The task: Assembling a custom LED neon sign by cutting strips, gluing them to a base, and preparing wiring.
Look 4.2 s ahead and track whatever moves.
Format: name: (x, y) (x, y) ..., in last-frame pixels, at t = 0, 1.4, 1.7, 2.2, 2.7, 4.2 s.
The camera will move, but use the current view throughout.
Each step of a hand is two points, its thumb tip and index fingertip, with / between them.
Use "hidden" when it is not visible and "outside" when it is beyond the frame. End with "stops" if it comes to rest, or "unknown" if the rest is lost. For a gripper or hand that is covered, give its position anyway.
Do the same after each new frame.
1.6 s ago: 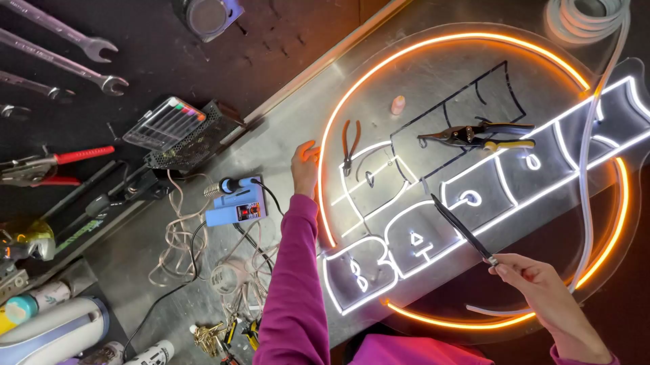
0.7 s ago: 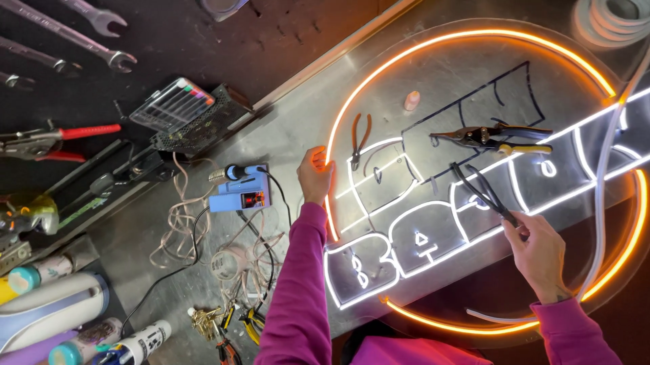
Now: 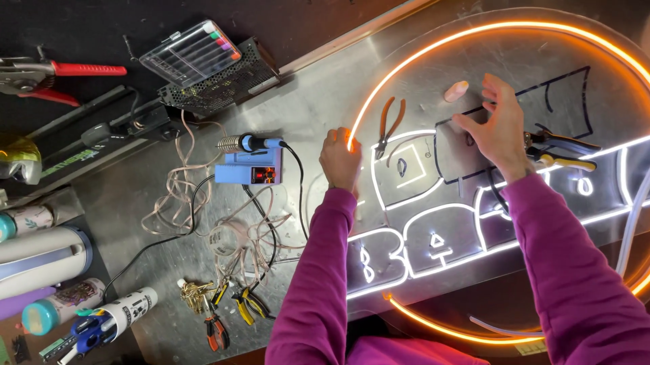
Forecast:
small glue bottle: (456, 91) (378, 102) (375, 99) (370, 99) (357, 112) hidden
long orange neon strip: (482, 28) (403, 57) (399, 57) (390, 55) (377, 63) (368, 69)
left hand: (355, 141)/(348, 138) (351, 154)/(348, 139) (348, 156)/(344, 142) (346, 155)/(340, 147) (344, 155)/(338, 148) (341, 159)/(336, 156)
right hand: (458, 119)/(489, 79) (367, 115)/(360, 106) (368, 112)/(360, 105) (362, 109)/(352, 103) (353, 117)/(339, 114) (347, 110)/(332, 117)

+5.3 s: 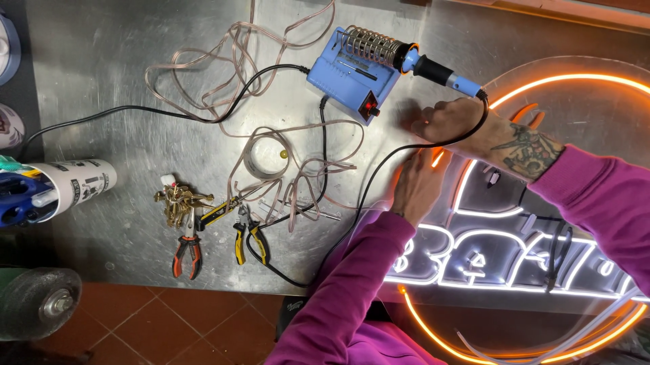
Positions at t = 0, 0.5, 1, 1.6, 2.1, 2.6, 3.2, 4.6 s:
left hand: (434, 159)/(450, 147) (429, 174)/(439, 159) (429, 176)/(440, 159) (431, 183)/(429, 148) (423, 189)/(418, 158) (419, 191)/(419, 165) stops
right hand: (431, 128)/(430, 124) (443, 126)/(428, 125) (447, 131)/(434, 121) (446, 144)/(433, 130) (428, 153)/(427, 129) (427, 157)/(419, 123) (424, 154)/(420, 134) (459, 137)/(447, 119)

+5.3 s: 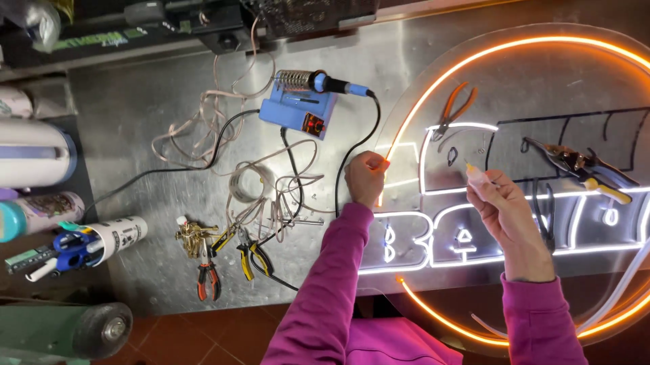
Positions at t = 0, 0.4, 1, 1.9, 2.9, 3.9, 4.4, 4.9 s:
small glue bottle: (479, 181) (486, 219) (475, 241) (491, 251) (505, 255) (416, 275) (319, 318) (328, 333)
long orange neon strip: (520, 42) (522, 40) (532, 45) (533, 48) (537, 37) stops
left hand: (384, 165)/(384, 166) (385, 166)/(382, 165) (388, 166)/(385, 165) (391, 164)/(384, 165) (433, 191)/(428, 174) (425, 281)/(421, 268) (331, 316)/(319, 310) (343, 333)/(331, 324)
right hand: (484, 182)/(482, 178) (495, 218)/(494, 212) (469, 252)/(480, 227) (481, 257)/(493, 241) (497, 262)/(506, 247) outside unknown

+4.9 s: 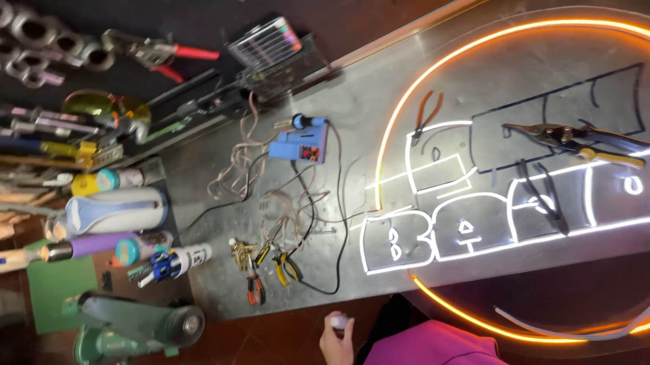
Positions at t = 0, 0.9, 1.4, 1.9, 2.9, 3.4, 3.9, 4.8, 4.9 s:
small glue bottle: (338, 322) (348, 303) (348, 302) (350, 300) (347, 296) (327, 284) (339, 290) stops
blue lighter: hidden (336, 318) (340, 315) (344, 310) (351, 298) (361, 302) (338, 290) (343, 286) (343, 286)
left hand: (352, 322)/(342, 315) (341, 322)/(333, 307) (340, 322)/(332, 310) (342, 321)/(334, 309) (340, 316)/(332, 302) (325, 296)/(323, 291) (334, 305)/(329, 298) stops
right hand: (596, 191)/(589, 182) (343, 311)/(344, 306) (345, 311)/(347, 307) (347, 309)/(350, 306) (349, 306)/(348, 293) (356, 304)/(355, 292) (335, 298)/(333, 293) stops

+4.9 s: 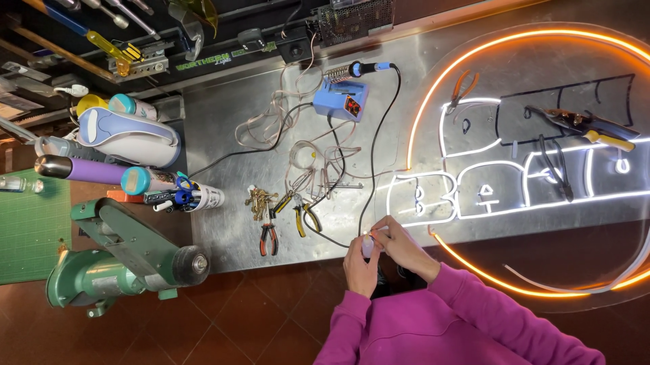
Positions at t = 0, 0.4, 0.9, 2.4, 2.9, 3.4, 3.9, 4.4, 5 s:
small glue bottle: (368, 245) (368, 245) (369, 246) (345, 237) (331, 224) (338, 219) stops
left hand: (377, 244)/(372, 239) (379, 244)/(372, 239) (379, 244)/(372, 239) (358, 234)/(347, 229) (347, 219)/(335, 213) (342, 230)/(316, 219) (394, 230)/(394, 223) (444, 124)/(437, 101) (444, 120)/(430, 100)
right hand: (377, 231)/(374, 231) (377, 232)/(374, 231) (378, 231)/(374, 230) (381, 240)/(382, 226) (370, 245)/(382, 223) (435, 237)/(431, 227) (467, 205)/(459, 197) (488, 203)/(483, 191) (506, 195)/(498, 184)

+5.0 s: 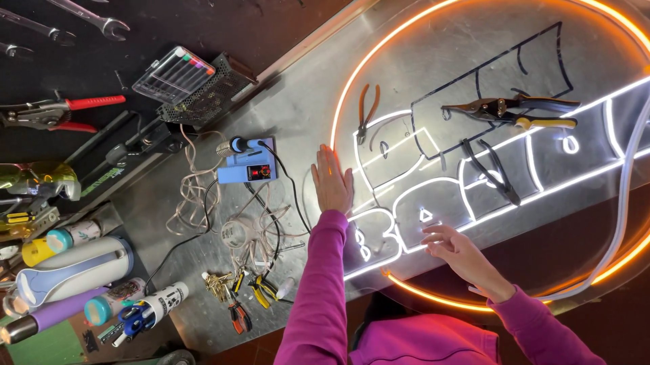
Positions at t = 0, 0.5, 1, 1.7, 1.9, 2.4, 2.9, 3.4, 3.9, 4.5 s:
left hand: (350, 169)/(330, 149) (350, 168)/(331, 150) (350, 170)/(330, 152) (338, 181)/(321, 163) (328, 202)/(320, 194) (344, 219)/(329, 202) (344, 221)/(329, 203) (348, 223)/(329, 205) (348, 224)/(328, 207) (341, 224)/(328, 210)
right hand: (431, 246)/(422, 230) (432, 239)/(423, 224) (436, 240)/(430, 226) (448, 270)/(441, 253) (439, 277)/(432, 259) (431, 280)/(424, 263) (429, 279)/(422, 262) (426, 280)/(419, 263) (414, 278)/(409, 262) (286, 314)/(268, 294)

